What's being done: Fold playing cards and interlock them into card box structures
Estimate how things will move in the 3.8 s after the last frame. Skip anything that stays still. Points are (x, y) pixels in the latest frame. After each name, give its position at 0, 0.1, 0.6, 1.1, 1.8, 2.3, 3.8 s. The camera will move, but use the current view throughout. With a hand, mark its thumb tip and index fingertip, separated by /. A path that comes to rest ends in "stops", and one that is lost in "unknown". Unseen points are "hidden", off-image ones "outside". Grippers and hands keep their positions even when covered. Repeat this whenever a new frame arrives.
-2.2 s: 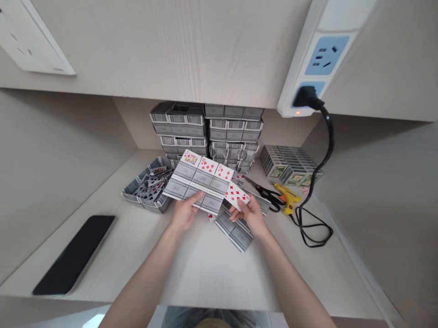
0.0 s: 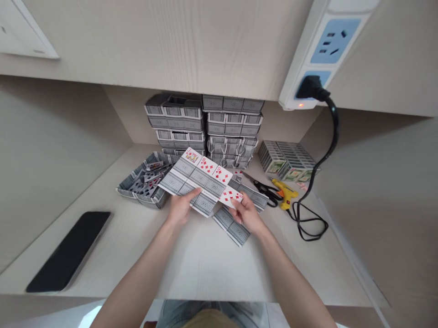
red diamond playing card, likely the nine: (231, 197) (231, 196) (232, 197) (233, 194) (224, 203) (225, 203) (228, 205)
left hand: (201, 189)/(190, 176) (201, 189)/(191, 176) (202, 189)/(191, 176) (201, 188)/(194, 178) (200, 187)/(193, 177) (203, 189)/(196, 178) (209, 194)/(203, 183)
right hand: (232, 200)/(237, 201) (233, 199)/(237, 201) (234, 198)/(238, 201) (234, 197)/(237, 200) (225, 204)/(224, 211) stops

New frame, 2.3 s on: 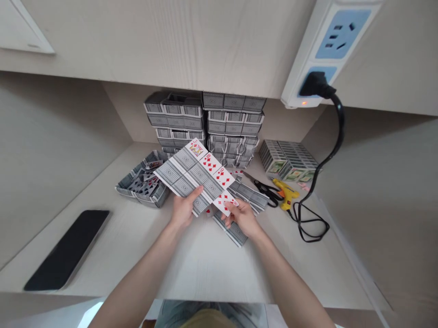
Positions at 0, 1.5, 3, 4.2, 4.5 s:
panel of interlocked grey-backed cards: (194, 179) (199, 180) (224, 172) (210, 188) (192, 177)
red diamond playing card, likely the nine: (225, 203) (228, 206) (243, 202) (239, 210) (229, 181)
red diamond playing card, likely the eight: hidden hidden (197, 188) (227, 195) (234, 196)
left hand: (203, 189)/(196, 178) (209, 194)/(203, 183) (197, 195)/(193, 181) (208, 194)/(209, 188) (198, 185)/(199, 188)
right hand: (226, 204)/(225, 211) (226, 203)/(223, 212) (243, 193)/(243, 192) (240, 197)/(237, 204) (242, 193)/(245, 184)

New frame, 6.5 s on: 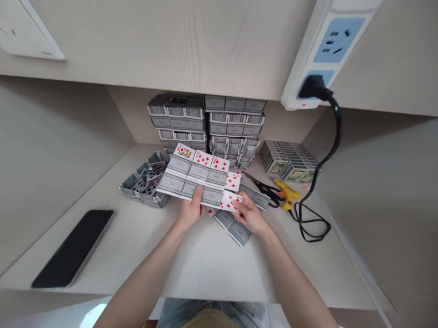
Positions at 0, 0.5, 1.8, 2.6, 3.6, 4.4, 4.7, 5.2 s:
panel of interlocked grey-backed cards: (194, 178) (197, 179) (201, 181) (205, 182) (235, 168) (234, 169) (216, 182) (200, 178)
red diamond playing card, likely the nine: (233, 181) (234, 180) (240, 185) (243, 185) (261, 170) (259, 170) (248, 170) (224, 164)
red diamond playing card, likely the eight: (231, 201) (233, 200) (237, 204) (240, 204) (262, 185) (262, 186) (254, 187) (230, 177)
small stack of face-up cards: hidden hidden hidden hidden (198, 191) (230, 211) (225, 213) (225, 213)
left hand: (202, 188)/(200, 208) (205, 189)/(205, 207) (210, 194)/(209, 214) (209, 193)/(208, 216) (199, 198)/(194, 183) (234, 221)/(231, 199) (213, 195)/(219, 195) (205, 188)/(202, 187)
right hand: (234, 202)/(238, 204) (234, 199)/(232, 205) (231, 201)/(230, 212) (232, 207)/(227, 206) (253, 190)/(257, 190) (254, 190)/(257, 190) (243, 194)/(242, 202) (228, 223)/(230, 204)

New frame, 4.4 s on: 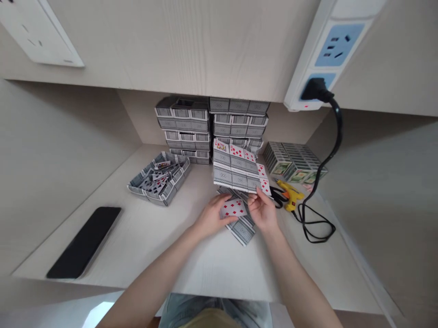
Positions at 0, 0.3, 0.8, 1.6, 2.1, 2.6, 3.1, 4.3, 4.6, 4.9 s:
panel of interlocked grey-backed cards: (237, 169) (220, 181) (203, 177) (206, 178) (210, 179) (215, 180) (214, 180) (219, 183) (209, 215) (219, 212)
red diamond playing card, likely the nine: (262, 170) (251, 170) (228, 164) (233, 164) (239, 164) (242, 166) (243, 165) (246, 161) (222, 174) (216, 176)
red diamond playing card, likely the eight: (265, 186) (257, 187) (233, 177) (240, 176) (245, 180) (248, 182) (249, 181) (254, 177) (238, 183) (233, 178)
red diamond playing card, likely the seven: hidden hidden (232, 209) (238, 197) (237, 202) (239, 203) (238, 202) (249, 200) (247, 208) (248, 196)
left hand: (236, 220)/(235, 198) (216, 194)/(223, 195) (209, 187)/(206, 186) (210, 188)/(208, 186) (214, 191)/(216, 201) (218, 196)/(224, 205) (217, 195)/(222, 206) (228, 218)/(233, 206) (189, 178)/(208, 189) (206, 197)/(208, 193)
right hand: (256, 190)/(259, 190) (246, 193)/(244, 201) (231, 222)/(233, 204) (238, 197)/(238, 198) (235, 199)/(236, 202) (236, 197)/(236, 201) (236, 202)/(235, 196) (247, 193)/(245, 193) (242, 202)/(242, 204) (245, 196)/(246, 196)

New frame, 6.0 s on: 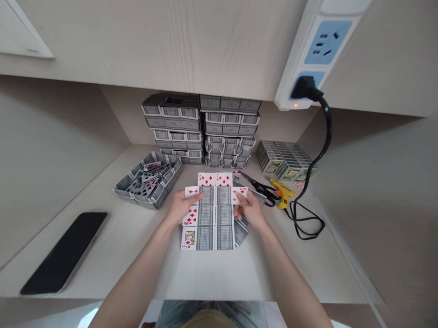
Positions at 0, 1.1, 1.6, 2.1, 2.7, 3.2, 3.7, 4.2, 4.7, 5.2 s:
panel of interlocked grey-backed cards: (214, 216) (212, 215) (212, 216) (205, 201) (203, 201) (204, 201) (204, 204) (208, 199) (211, 195) (213, 197)
red diamond playing card, likely the nine: (207, 179) (206, 178) (207, 179) (189, 169) (187, 169) (190, 168) (193, 170) (198, 164) (205, 160) (208, 162)
red diamond playing card, likely the eight: (224, 179) (224, 179) (224, 180) (206, 164) (204, 164) (207, 164) (211, 167) (217, 162) (223, 161) (226, 163)
red diamond playing card, likely the seven: (240, 195) (238, 195) (238, 196) (224, 176) (221, 174) (225, 176) (227, 180) (233, 178) (237, 178) (240, 180)
red diamond playing card, likely the five: hidden hidden hidden (235, 211) (239, 195) (236, 196) (235, 201) (237, 197) stops
left hand: (205, 195)/(203, 192) (203, 194)/(202, 191) (204, 195)/(202, 192) (189, 185)/(187, 183) (188, 186)/(186, 183) (191, 186)/(188, 183) (191, 186)/(189, 184) (194, 189)/(196, 186) (201, 194)/(200, 190) (205, 196)/(203, 192)
right hand: (236, 194)/(239, 196) (233, 195)/(235, 197) (233, 196)/(235, 198) (232, 211)/(233, 202) (240, 196)/(244, 196) (237, 194)/(240, 196) (236, 200)/(242, 203) (239, 193)/(242, 199) (239, 192)/(242, 197) (236, 195)/(239, 201)

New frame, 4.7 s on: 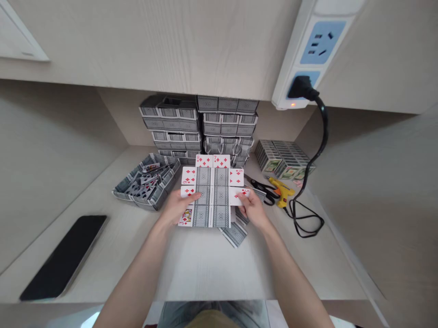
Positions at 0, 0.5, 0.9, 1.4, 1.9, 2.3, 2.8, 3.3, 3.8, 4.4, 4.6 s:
panel of interlocked grey-backed cards: (211, 196) (213, 197) (213, 198) (201, 186) (199, 185) (198, 185) (201, 186) (202, 189) (205, 192) (208, 181) (207, 180)
red diamond playing card, likely the nine: (204, 160) (207, 163) (207, 161) (188, 154) (186, 153) (184, 153) (189, 154) (194, 155) (199, 158) (195, 147) (193, 147)
red diamond playing card, likely the eight: (222, 161) (225, 164) (225, 163) (206, 151) (204, 151) (202, 151) (207, 153) (212, 155) (217, 159) (213, 145) (213, 143)
red diamond playing card, likely the seven: (236, 178) (239, 180) (240, 180) (223, 165) (220, 163) (219, 162) (223, 166) (227, 171) (231, 174) (230, 160) (232, 158)
red diamond playing card, likely the five: (239, 196) (238, 198) (239, 199) (226, 182) (223, 180) (222, 179) (225, 184) (227, 188) (230, 193) (233, 177) (234, 176)
red diamond playing card, likely the four: hidden hidden hidden (231, 208) (233, 203) (241, 192) (232, 205) (233, 209) (233, 212) (241, 195) (241, 194)
left hand: (201, 195)/(199, 191) (204, 197)/(202, 192) (203, 197)/(202, 193) (191, 189)/(190, 183) (190, 188)/(188, 183) (190, 187)/(187, 182) (191, 188)/(190, 183) (193, 190)/(191, 185) (194, 191)/(194, 188) (199, 201)/(200, 188) (201, 199)/(200, 185)
right hand: (238, 192)/(241, 197) (236, 195)/(238, 201) (235, 196)/(236, 202) (224, 216)/(227, 202) (231, 205)/(236, 202) (243, 191)/(243, 196) (232, 202)/(235, 205) (232, 208)/(233, 211) (232, 211)/(233, 213) (243, 191)/(247, 194) (243, 191)/(244, 195)

